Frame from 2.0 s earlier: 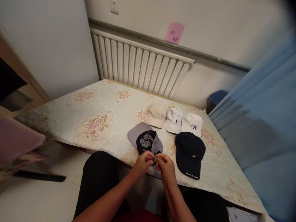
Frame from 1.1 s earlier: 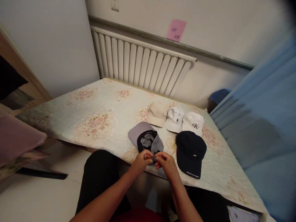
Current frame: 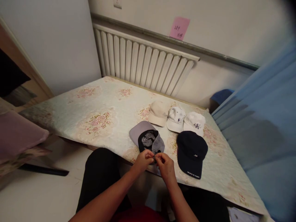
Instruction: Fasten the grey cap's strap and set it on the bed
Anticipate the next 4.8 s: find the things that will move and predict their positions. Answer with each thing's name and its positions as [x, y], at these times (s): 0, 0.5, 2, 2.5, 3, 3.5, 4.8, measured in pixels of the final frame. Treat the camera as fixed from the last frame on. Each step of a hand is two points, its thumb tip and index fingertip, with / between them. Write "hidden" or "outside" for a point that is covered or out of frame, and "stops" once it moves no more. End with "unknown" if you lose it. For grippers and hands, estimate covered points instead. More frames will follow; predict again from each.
right hand: [157, 157]/[155, 158] [157, 158]/[154, 160] [159, 158]/[156, 155] [157, 162]/[156, 162] [153, 164]/[154, 165] [154, 164]/[155, 167] [154, 167]/[155, 169]

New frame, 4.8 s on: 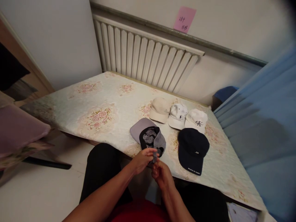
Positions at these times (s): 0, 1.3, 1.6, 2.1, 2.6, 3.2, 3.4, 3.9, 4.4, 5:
left hand: [156, 159]/[156, 151] [154, 158]/[156, 151] [154, 159]/[156, 153] [154, 160]/[156, 152] [154, 158]/[156, 152] [153, 159]/[153, 151] [152, 159]/[152, 152] [154, 162]/[153, 160] stops
right hand: [155, 163]/[156, 165] [153, 162]/[153, 166] [152, 163]/[154, 166] [152, 164]/[153, 163] [151, 164]/[152, 164] [154, 161]/[154, 166] [156, 159]/[156, 163] [157, 156]/[156, 159] [156, 152]/[157, 156] [158, 151]/[161, 155]

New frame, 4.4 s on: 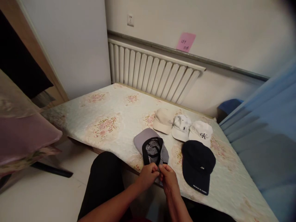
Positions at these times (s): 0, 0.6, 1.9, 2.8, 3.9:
grey baseball cap: [151, 147] [151, 149] [153, 155] [160, 167] [162, 164]
left hand: [157, 173]/[156, 173] [158, 173]/[156, 174] [147, 150]/[148, 150] [157, 156]/[160, 156] [154, 153]/[156, 151]
right hand: [159, 164]/[160, 169] [162, 163]/[164, 168] [169, 166]/[169, 175] [174, 157]/[173, 156] [175, 157]/[175, 157]

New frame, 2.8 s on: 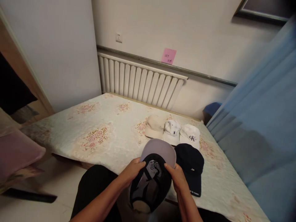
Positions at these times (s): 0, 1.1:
left hand: [148, 163]/[151, 163] [145, 160]/[147, 159]

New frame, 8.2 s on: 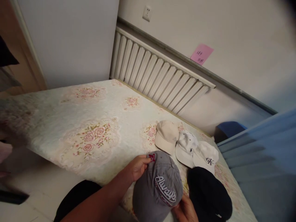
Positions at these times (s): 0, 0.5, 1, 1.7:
grey baseball cap: [158, 186] [160, 185] [163, 181] [164, 183]
left hand: [154, 161]/[156, 160] [151, 153]/[155, 156] [152, 150]/[155, 151] [152, 152]/[154, 154]
right hand: [175, 193]/[176, 180] [183, 187]/[182, 179] [189, 182]/[188, 175] [192, 177]/[189, 170]

